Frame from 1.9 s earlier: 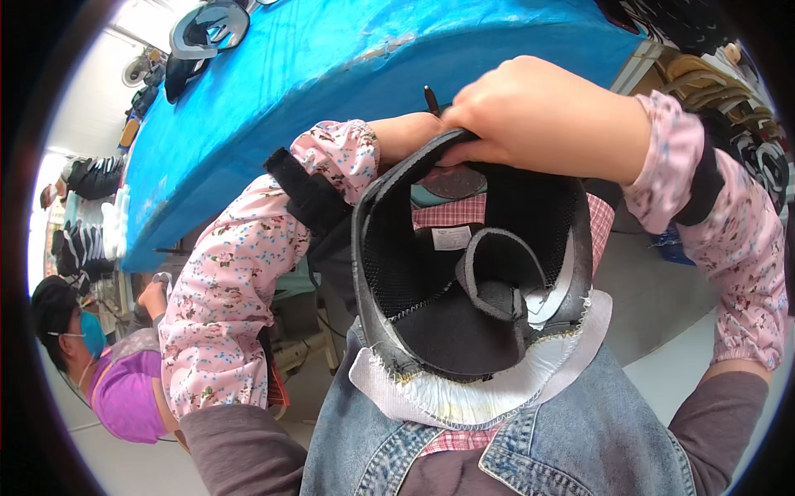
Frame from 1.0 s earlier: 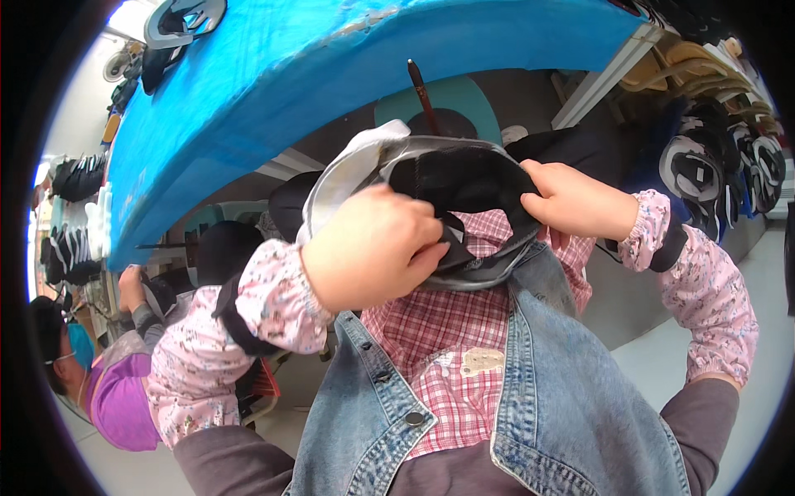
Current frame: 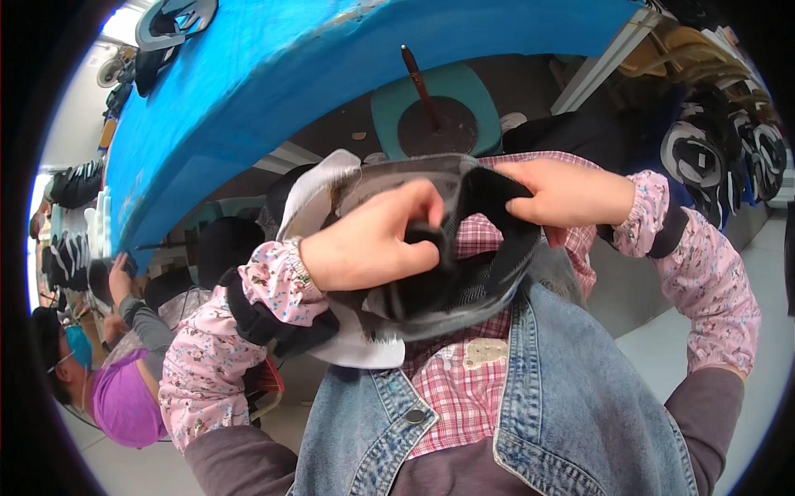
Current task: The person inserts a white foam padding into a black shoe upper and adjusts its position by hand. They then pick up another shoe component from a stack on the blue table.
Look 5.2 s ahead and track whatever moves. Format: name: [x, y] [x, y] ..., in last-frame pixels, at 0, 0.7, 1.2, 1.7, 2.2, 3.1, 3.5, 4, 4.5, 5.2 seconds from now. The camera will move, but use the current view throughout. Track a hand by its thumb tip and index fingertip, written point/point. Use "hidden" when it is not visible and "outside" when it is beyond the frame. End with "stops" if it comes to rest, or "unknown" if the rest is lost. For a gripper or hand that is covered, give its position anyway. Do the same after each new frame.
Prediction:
black shoe upper with white edging: [422, 254] [428, 241] [430, 235] [435, 237] [442, 239] [442, 231] [443, 225] [444, 234] [341, 45] outside
left hand: [427, 254]/[424, 227] [438, 199]/[419, 183] [421, 170]/[410, 145] [442, 164]/[424, 147] [452, 179]/[435, 162] [404, 170]/[401, 141] [412, 158]/[425, 131] [415, 150]/[416, 140] [441, 198]/[489, 120] [334, 41]/[335, 5]
right hand: [519, 205]/[489, 189] [504, 204]/[497, 181] [505, 208]/[494, 188] [484, 183]/[515, 160] [488, 196]/[495, 176] [454, 186]/[463, 171] [452, 175]/[490, 179] [441, 192]/[497, 172] [409, 14]/[434, 41] [365, 15]/outside

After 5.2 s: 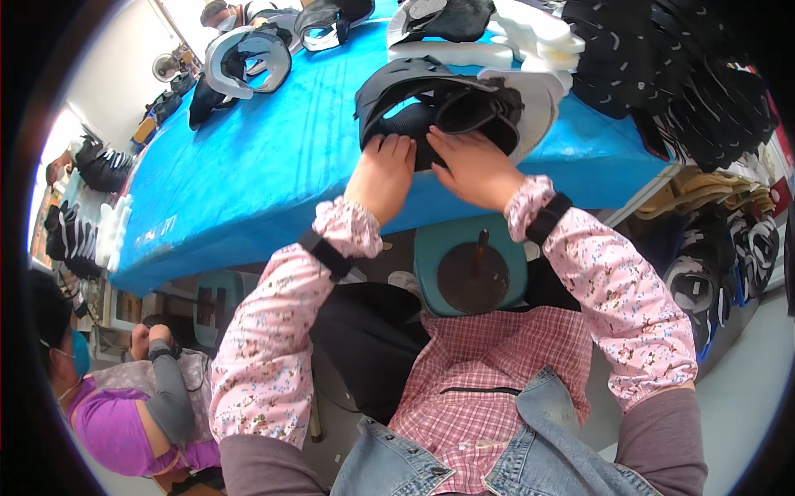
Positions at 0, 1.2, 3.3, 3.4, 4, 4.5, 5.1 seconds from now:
black shoe upper with white edging: [453, 109] [450, 113] [324, 225] [322, 225] [374, 270] [371, 275] [453, 341]
left hand: [401, 176]/[410, 138] [439, 177]/[432, 126] [397, 308]/[368, 268] [397, 314]/[364, 271] [369, 325]/[368, 285] [385, 359]/[363, 300] [373, 370]/[371, 327]
right hand: [437, 163]/[435, 135] [457, 166]/[448, 128] [433, 286]/[431, 245] [434, 286]/[433, 241] [461, 327]/[438, 296] [429, 375]/[424, 336] [435, 446]/[414, 415]

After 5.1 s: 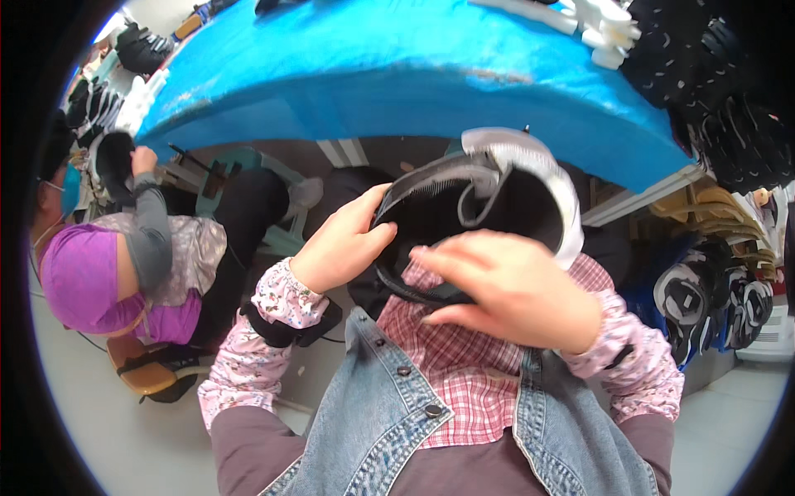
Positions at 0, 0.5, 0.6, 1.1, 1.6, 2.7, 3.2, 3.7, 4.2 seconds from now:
black shoe upper with white edging: [478, 213] [453, 255] [453, 256] [459, 255] [461, 243] [478, 247] [496, 249] [484, 281] [487, 298]
left hand: [391, 221]/[401, 181] [390, 254]/[396, 231] [389, 253]/[396, 231] [398, 256]/[404, 231] [402, 264]/[418, 221] [404, 271]/[409, 251] [430, 295]/[438, 247] [401, 265]/[416, 226] [426, 263]/[426, 249]
right hand: [441, 307]/[433, 256] [479, 248]/[482, 230] [479, 254]/[473, 243] [449, 261]/[467, 237] [454, 270]/[456, 264] [462, 252]/[464, 234] [508, 254]/[481, 237] [517, 243]/[509, 223] [459, 260]/[472, 251]

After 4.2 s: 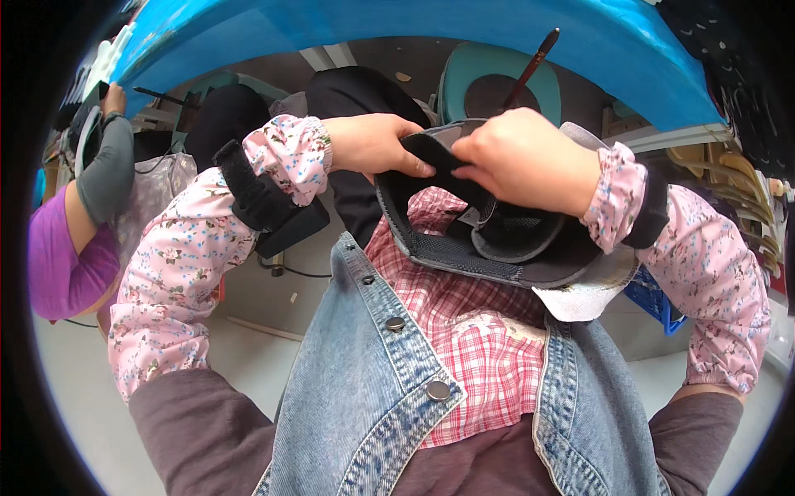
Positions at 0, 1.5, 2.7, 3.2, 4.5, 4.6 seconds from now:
black shoe upper with white edging: [499, 217] [507, 232] [522, 236] [522, 232] [529, 217] [532, 223]
left hand: [427, 171]/[427, 155] [457, 171]/[446, 165] [432, 189]/[458, 157] [449, 181]/[452, 157] [388, 129]/[463, 123] [397, 183]/[421, 176]
right hand: [469, 168]/[485, 159] [485, 170]/[504, 155] [512, 156]/[515, 155] [499, 157]/[514, 150] [494, 136]/[505, 112] [490, 136]/[489, 109]

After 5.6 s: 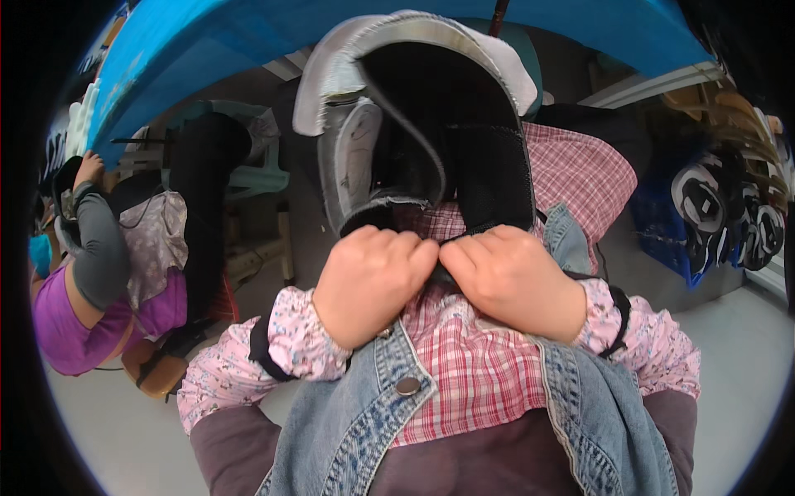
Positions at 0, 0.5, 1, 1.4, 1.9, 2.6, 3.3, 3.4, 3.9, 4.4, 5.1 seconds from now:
black shoe upper with white edging: [422, 136] [489, 117] [466, 146] [474, 159] [482, 168] [474, 166] [461, 168] [461, 166] [466, 167] stops
left hand: [415, 264]/[417, 256] [410, 232]/[391, 142] [380, 158]/[380, 119] [391, 151]/[388, 141] [400, 150]/[396, 136] [402, 151]/[411, 124] [433, 139]/[411, 123] [432, 135]/[416, 119] [439, 136]/[434, 108] [441, 137]/[424, 117] [446, 121]/[400, 114]
right hand: [467, 268]/[469, 264] [478, 246]/[484, 245] [452, 194]/[463, 134] [467, 151]/[487, 145] [463, 145]/[466, 124] [463, 115]/[474, 101] [483, 144]/[491, 114] [486, 128]/[495, 111] [465, 139]/[468, 122] [462, 110]/[476, 90] [505, 103]/[525, 87]

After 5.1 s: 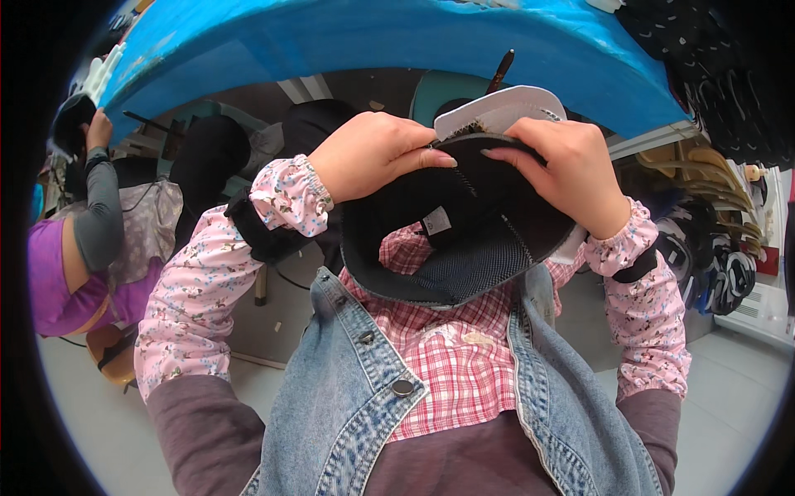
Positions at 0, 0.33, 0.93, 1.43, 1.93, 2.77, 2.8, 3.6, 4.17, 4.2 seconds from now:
black shoe upper with white edging: [460, 205] [463, 207] [465, 205] [466, 192] outside outside outside outside outside outside
left hand: [446, 162]/[407, 150] [457, 163]/[413, 155] [454, 155]/[420, 144] [462, 128]/[439, 118] outside [460, 25]/outside [460, 25]/outside [455, 18]/outside [433, 12]/[434, 13] [421, 13]/[421, 14]
right hand: [496, 153]/[514, 141] [491, 143]/[527, 135] [536, 119]/[565, 112] [534, 83]/[561, 89] [454, 20]/outside [480, 39]/outside [483, 40]/outside [489, 41]/outside [471, 20]/[476, 9] [467, 23]/[472, 13]

